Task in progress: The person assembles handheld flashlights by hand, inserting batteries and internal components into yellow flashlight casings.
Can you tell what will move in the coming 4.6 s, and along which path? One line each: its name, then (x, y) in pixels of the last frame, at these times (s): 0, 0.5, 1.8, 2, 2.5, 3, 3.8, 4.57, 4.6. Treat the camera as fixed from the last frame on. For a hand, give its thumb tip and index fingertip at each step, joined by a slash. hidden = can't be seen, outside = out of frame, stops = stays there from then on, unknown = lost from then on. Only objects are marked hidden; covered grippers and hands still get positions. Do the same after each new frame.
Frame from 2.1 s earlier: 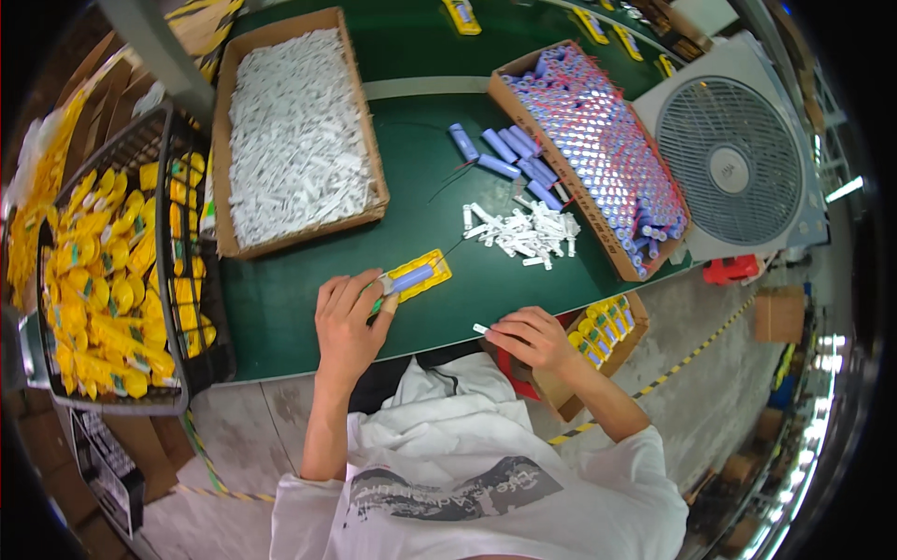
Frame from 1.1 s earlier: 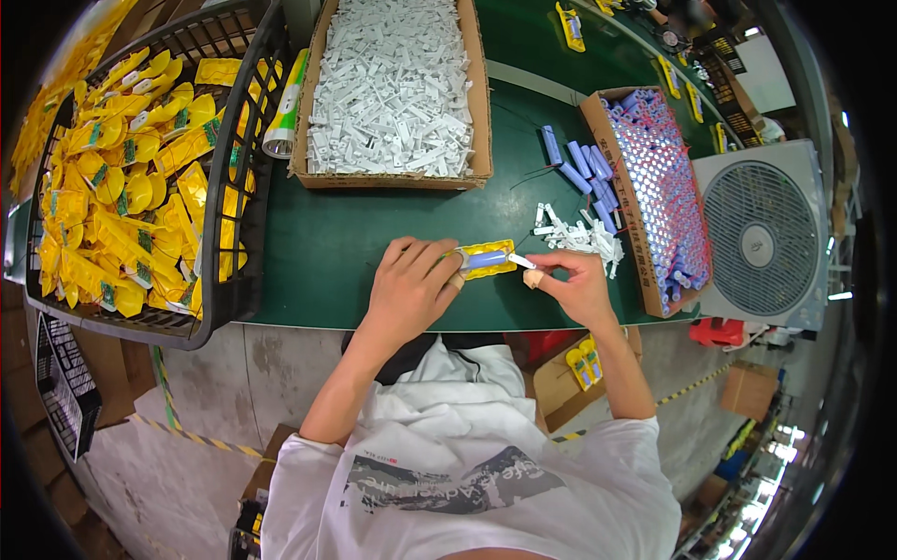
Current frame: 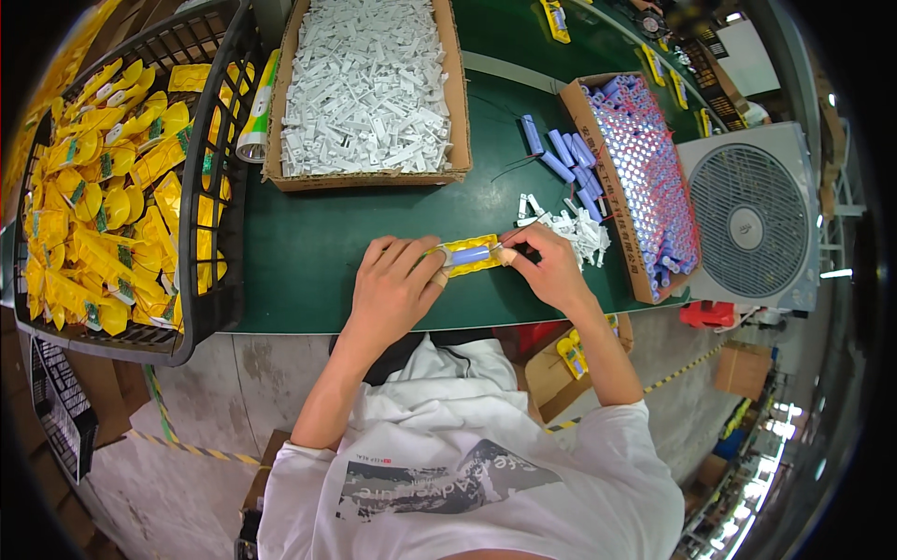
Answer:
yellow flashlight casing: (455, 258) (453, 258) (450, 266) (456, 258) (467, 245) outside (530, 0) stops
yellow flashlight casing: hidden hidden hidden hidden hidden hidden (51, 112) (461, 266) (452, 264)
purple battery with wires: (468, 255) (466, 255) (466, 261) (469, 256) (494, 255) outside outside stops
left hand: (441, 270)/(438, 260) (440, 270)/(438, 259) (442, 278)/(439, 263) (444, 274)/(443, 259) (430, 301)/(421, 275) (158, 183)/(146, 154) unknown
right hand: (504, 252)/(506, 241) (511, 252)/(505, 239) (505, 252)/(494, 244) (504, 252)/(492, 233) (514, 287)/(516, 242) (520, 10)/(539, 8) (472, 3)/(495, 8) (486, 294)/(490, 253) (486, 294)/(490, 254)

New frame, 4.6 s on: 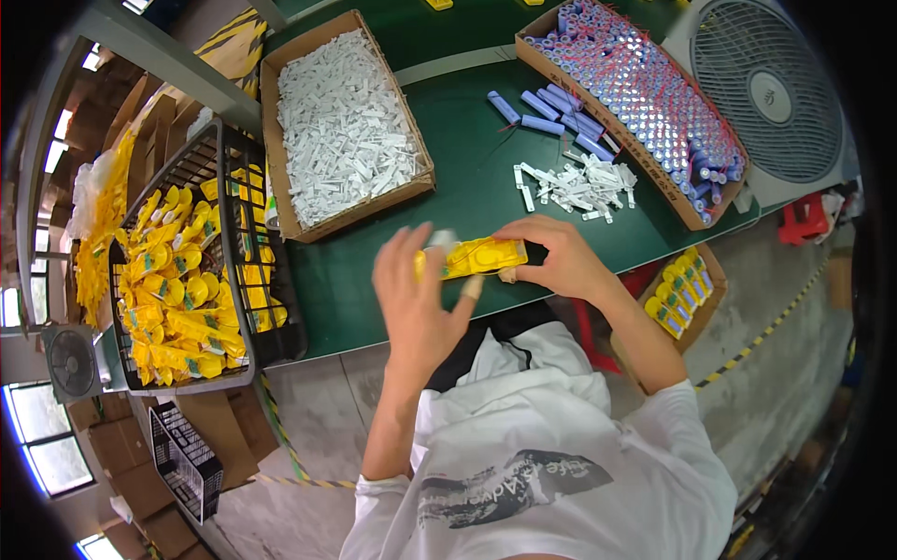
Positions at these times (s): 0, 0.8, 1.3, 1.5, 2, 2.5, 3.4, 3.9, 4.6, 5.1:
yellow flashlight casing: (469, 258) (461, 256) (459, 256) (461, 255) (452, 249) (452, 250) (448, 260) (421, 286) (413, 287) (432, 287)
purple battery with wires: (542, 125) (542, 125) (537, 126) (534, 128) (484, 248) (484, 240) (470, 252) (439, 278) (423, 283) (445, 281)
small white plastic piece: hidden hidden hidden hidden (411, 220) (411, 220) (411, 220) (411, 220) (516, 296) (483, 260)
left hand: (463, 277)/(444, 240) (462, 258)/(456, 253) (458, 264)/(452, 260) (462, 259)/(457, 255) (457, 263)/(452, 247) (459, 259)/(453, 250) (445, 268)/(439, 259) (415, 304)/(408, 289) (400, 305)/(393, 290) (422, 301)/(414, 287)
right hand: (514, 276)/(501, 236) (503, 275)/(495, 240) (538, 137)/(536, 121) (539, 131)/(540, 121) (496, 255)/(493, 234) (503, 256)/(482, 237) (493, 255)/(460, 247) (463, 254)/(430, 222) (539, 308)/(533, 303) (490, 258)/(481, 248)

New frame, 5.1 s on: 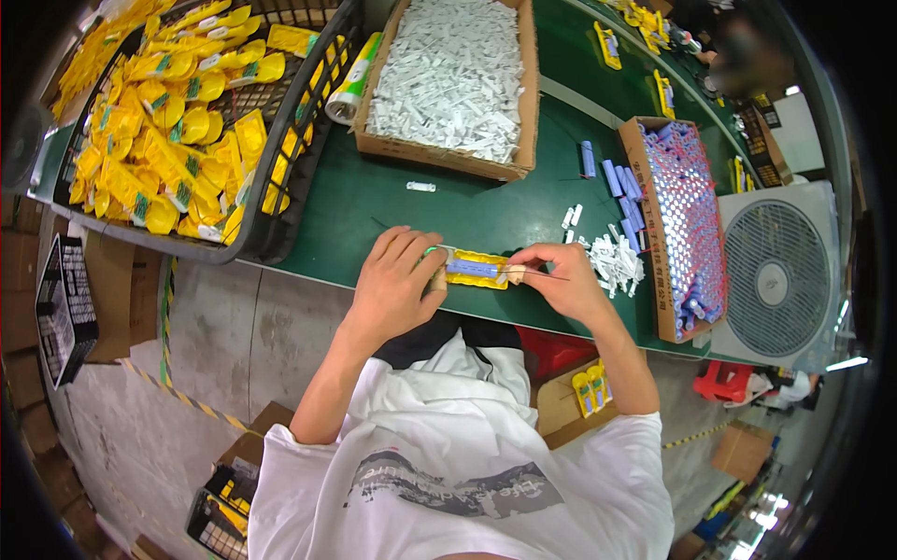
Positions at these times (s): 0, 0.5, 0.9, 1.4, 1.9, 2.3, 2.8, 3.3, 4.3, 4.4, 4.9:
yellow flashlight casing: (457, 266) (455, 271) (461, 278) (649, 142) (574, 26) (573, 12) (603, 27) stops
yellow flashlight casing: (293, 41) (293, 41) (293, 41) (293, 41) (293, 41) (289, 54) (281, 84) (479, 258) (480, 258) (480, 258) (486, 263)
purple battery with wires: (472, 267) (471, 271) (475, 280) (662, 161) (580, 29) (577, 15) (601, 24) stops
left hand: (436, 274)/(440, 256) (433, 280)/(441, 250) (442, 283)/(454, 251) (369, 262)/(367, 234) (183, 140)/(184, 114) (303, 72)/(316, 55) (248, 57)/(192, 31) (438, 239)/(409, 198) (481, 272)/(484, 262) (484, 271)/(487, 263) (500, 277)/(494, 271)
right hand: (515, 270)/(510, 258) (505, 270)/(501, 252) (503, 316)/(497, 267) (653, 201)/(664, 191) (567, 37)/(582, 49) (568, 22)/(588, 22) (548, 172)/(565, 153) (484, 286)/(497, 247) (482, 289)/(496, 256) (484, 287)/(497, 256) (585, 196)/(579, 178)

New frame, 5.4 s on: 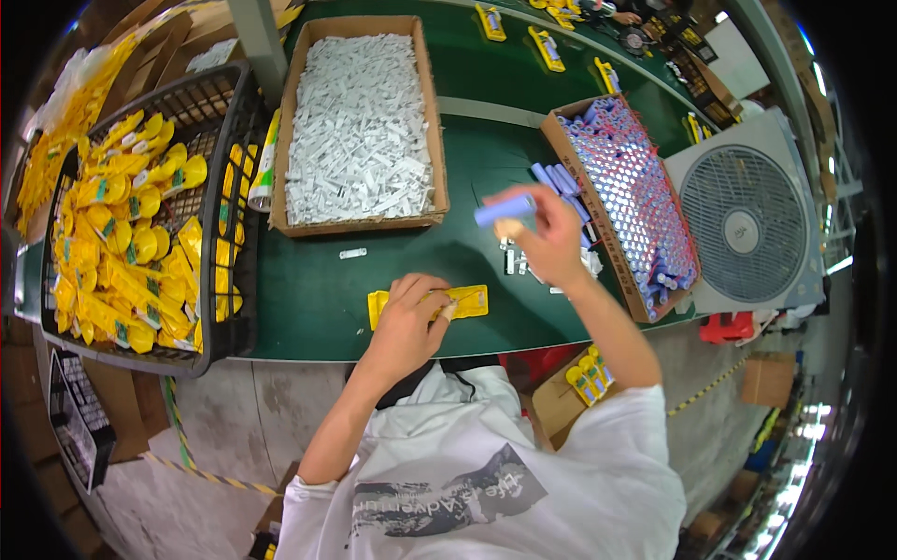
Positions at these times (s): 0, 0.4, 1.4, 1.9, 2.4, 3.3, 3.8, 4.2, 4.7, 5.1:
yellow flashlight casing: (429, 304) (419, 303) (418, 304) (346, 329) (339, 324) (407, 316) (396, 317) (396, 315) (392, 316) (409, 315)
purple battery with wires: (505, 211) (456, 299) (438, 304) (359, 326) (344, 322) (418, 314) (410, 312) (410, 310) (405, 311) (423, 311)
small white plastic piece: (352, 253) (352, 253) (352, 253) (352, 253) (447, 306) (455, 305) (447, 301) (448, 297) (450, 300) (452, 306)
left hand: (450, 308)/(447, 306) (442, 309)/(441, 303) (415, 313)/(415, 305) (338, 346)/(328, 333) (318, 344)/(311, 328) (396, 335)/(394, 317) (402, 339)/(397, 322) stops
right hand: (496, 230)/(497, 204) (467, 308)/(461, 291) (452, 316)/(450, 302) (401, 271)/(381, 246) (459, 337)/(451, 312) (470, 298)/(458, 290) (464, 291)/(456, 286) (462, 295)/(454, 284) (459, 291)/(444, 272) (463, 297)/(439, 274)

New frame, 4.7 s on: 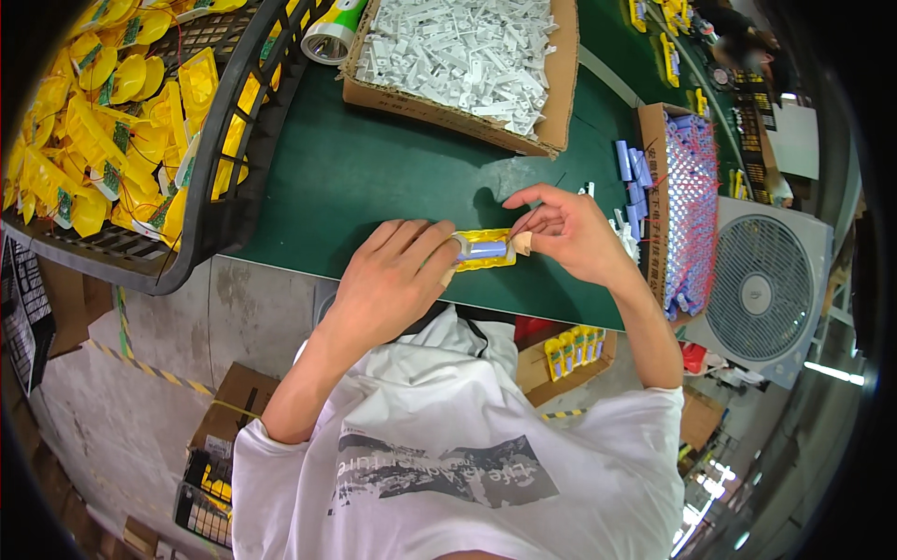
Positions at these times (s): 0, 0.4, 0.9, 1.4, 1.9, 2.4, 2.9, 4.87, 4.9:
yellow flashlight casing: (464, 251) (483, 253) (504, 257) (737, 40) outside (646, 6) stops
purple battery with wires: (484, 249) (503, 254) (525, 260) (716, 46) outside (639, 0) stops
purple battery with wires: (622, 161) (622, 161) (622, 161) (622, 161) (622, 161) (622, 161) (622, 161) (602, 150) (603, 158)
right hand: (520, 238)/(507, 211) (521, 246)/(503, 211) (516, 289)/(512, 244) (631, 69)/(648, 63) outside outside/(610, 9) (574, 17)/(580, 0) (598, 162)/(603, 155) (595, 163)/(600, 154)

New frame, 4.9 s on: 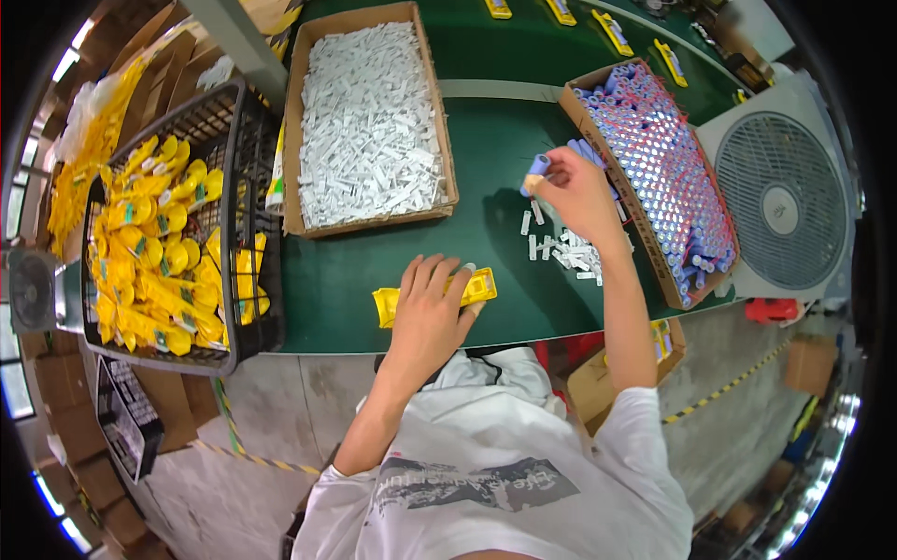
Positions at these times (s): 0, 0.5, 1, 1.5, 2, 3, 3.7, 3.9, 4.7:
yellow flashlight casing: (435, 297) (435, 301) (430, 302) (430, 309) (419, 309) (439, 307) stops
purple battery with wires: (535, 174) (477, 282) (466, 285) (454, 303) (436, 309) (448, 305) stops
small white plastic piece: hidden hidden hidden hidden hidden (534, 254) (490, 294) stops
left hand: (477, 304)/(467, 275) (464, 298)/(464, 278) (425, 311)/(424, 301) (431, 314)/(425, 311) (421, 318)/(415, 315) (428, 324)/(421, 312) stops
right hand: (533, 182)/(538, 169) (480, 294)/(486, 274) (480, 297)/(479, 276) (472, 311)/(469, 291) (458, 319)/(445, 303) (540, 259)/(540, 242) (495, 293)/(494, 284) stops

